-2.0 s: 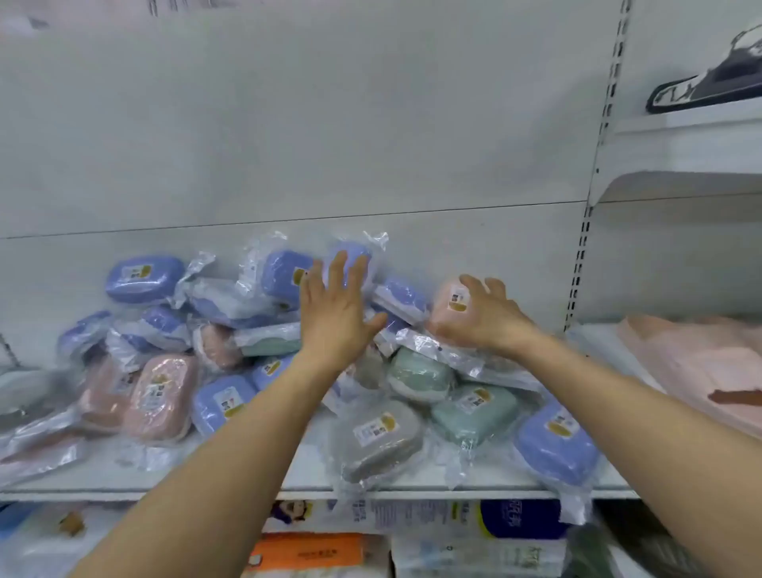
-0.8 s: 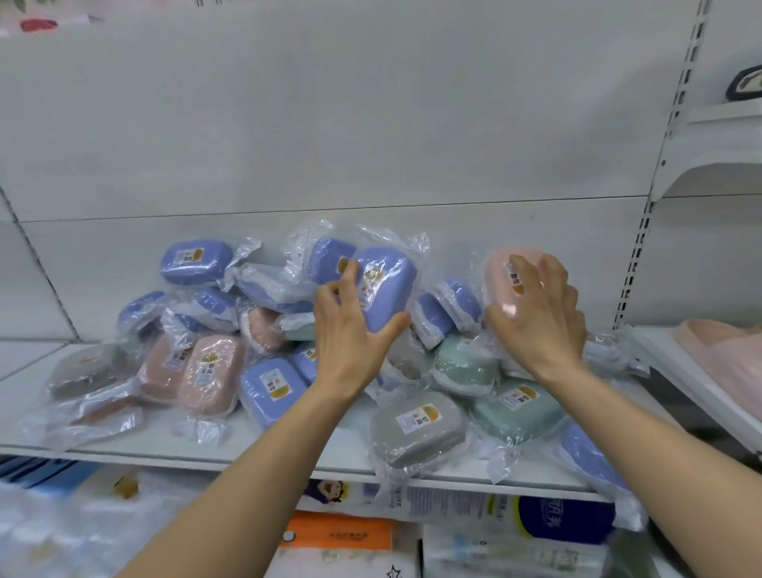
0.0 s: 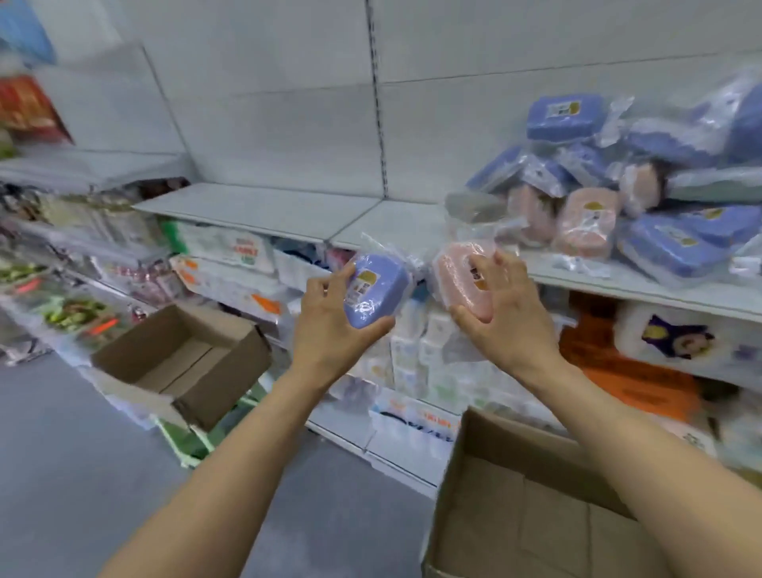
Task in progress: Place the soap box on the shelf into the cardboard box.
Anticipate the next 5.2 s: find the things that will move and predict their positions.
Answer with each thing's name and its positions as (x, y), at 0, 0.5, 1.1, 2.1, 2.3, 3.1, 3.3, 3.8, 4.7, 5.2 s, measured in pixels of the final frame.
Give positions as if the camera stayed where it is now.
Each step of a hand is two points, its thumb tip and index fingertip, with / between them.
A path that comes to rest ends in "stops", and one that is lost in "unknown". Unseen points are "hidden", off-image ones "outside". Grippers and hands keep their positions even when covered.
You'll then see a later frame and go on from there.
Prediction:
blue soap box in plastic wrap: (377, 287) (200, 300) (130, 277) (179, 361) (176, 357) hidden hidden hidden hidden hidden
pink soap box in plastic wrap: (466, 280) (286, 290) (188, 281) (208, 374) stops
left hand: (391, 319)/(356, 264) (219, 321)/(192, 285) (144, 290)/(129, 272) (176, 374)/(178, 359) (177, 368)/(181, 353) (136, 227)/(157, 202) (138, 213)/(161, 182) (250, 259)/(288, 211) (736, 296)/outside outside
right hand: (456, 305)/(475, 255) (273, 306)/(285, 275) (175, 288)/(188, 271) (190, 376)/(208, 365) (186, 369)/(203, 360) (157, 241)/(180, 224) (162, 230)/(186, 205) (288, 283)/(325, 248) outside outside

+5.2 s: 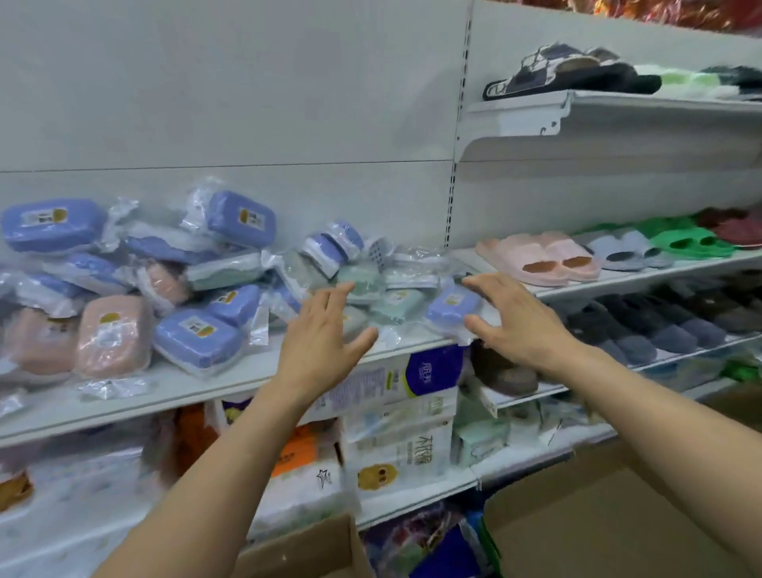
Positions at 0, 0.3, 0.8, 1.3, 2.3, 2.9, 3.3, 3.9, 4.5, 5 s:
pale blue soap box with perforated base: (376, 250) (376, 250) (376, 250) (388, 243) (318, 407) hidden hidden hidden hidden outside
gray soap box in plastic wrap: (417, 259) (417, 259) (417, 259) (421, 253) (423, 347) outside hidden hidden hidden outside
left hand: (373, 325)/(350, 279) (399, 287)/(376, 247) (393, 235)/(377, 217) (385, 245)/(373, 235) (313, 398)/(263, 364) unknown
right hand: (466, 313)/(464, 277) (466, 275)/(461, 246) (425, 248)/(429, 233) (418, 255)/(424, 243) (429, 388)/(422, 309) unknown

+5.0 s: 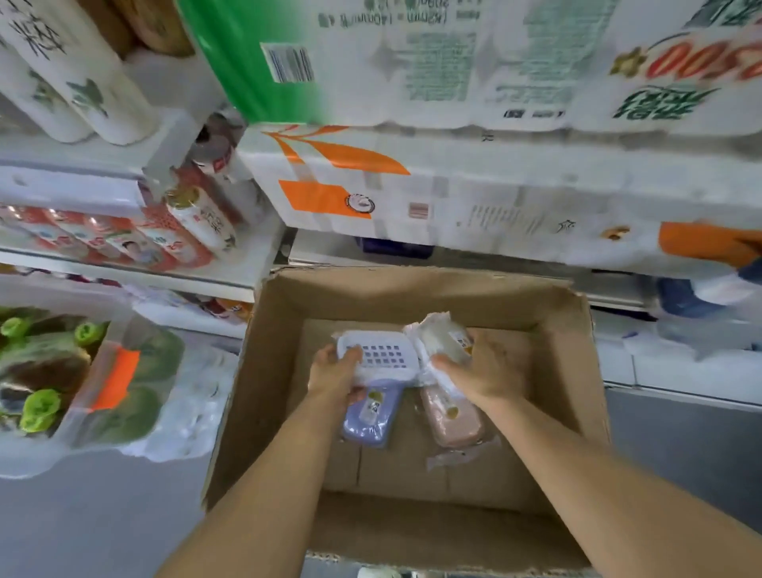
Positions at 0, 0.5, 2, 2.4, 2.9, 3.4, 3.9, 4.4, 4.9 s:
left hand: (361, 351)/(349, 350) (400, 355)/(362, 318) unknown
right hand: (431, 354)/(465, 343) (437, 357)/(465, 314) unknown

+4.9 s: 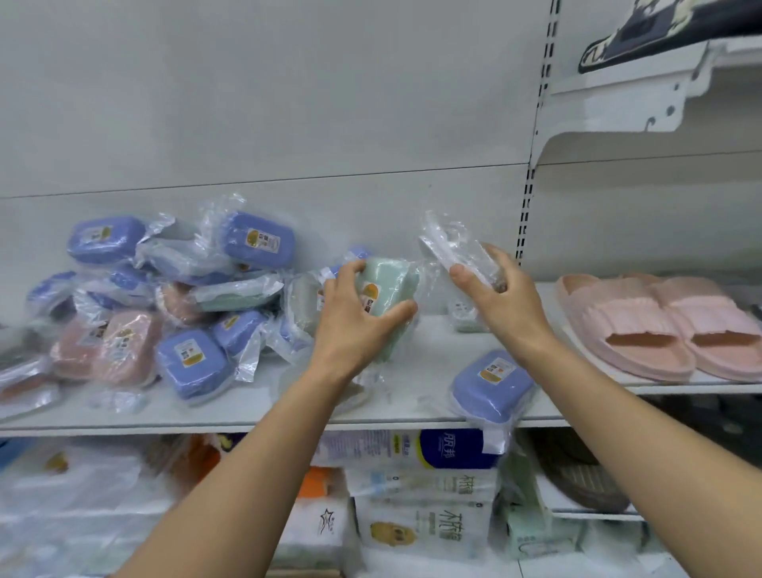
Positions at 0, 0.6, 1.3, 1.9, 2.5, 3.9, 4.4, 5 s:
green soap box in plastic wrap: (385, 298) outside outside outside outside outside hidden hidden
gray soap box in plastic wrap: (463, 254) outside outside outside outside outside hidden hidden
left hand: (413, 303)/(367, 258) outside outside outside outside outside outside outside
right hand: (453, 265)/(477, 240) outside outside outside outside outside outside outside

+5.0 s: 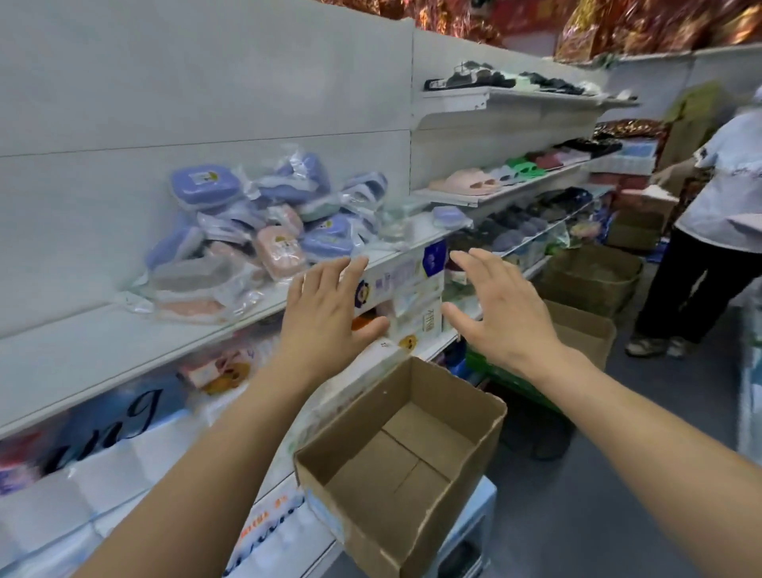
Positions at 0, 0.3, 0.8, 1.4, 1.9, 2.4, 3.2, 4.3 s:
gray soap box in plastic wrap: hidden (394, 233) (394, 233) (396, 234) (403, 234) (301, 375) hidden hidden
blue soap box in plastic wrap: (450, 217) (450, 217) (450, 217) (435, 219) (435, 205) (355, 319) outside outside
left hand: (385, 318)/(361, 257) (432, 241)/(406, 213) (429, 218)/(408, 199) (416, 233)/(391, 222) (429, 232)/(398, 219) (357, 369)/(289, 365) unknown
right hand: (445, 304)/(457, 250) (473, 244)/(476, 209) (461, 210)/(460, 194) (425, 216)/(427, 207) (439, 215)/(432, 194) (367, 344)/(337, 304) outside outside

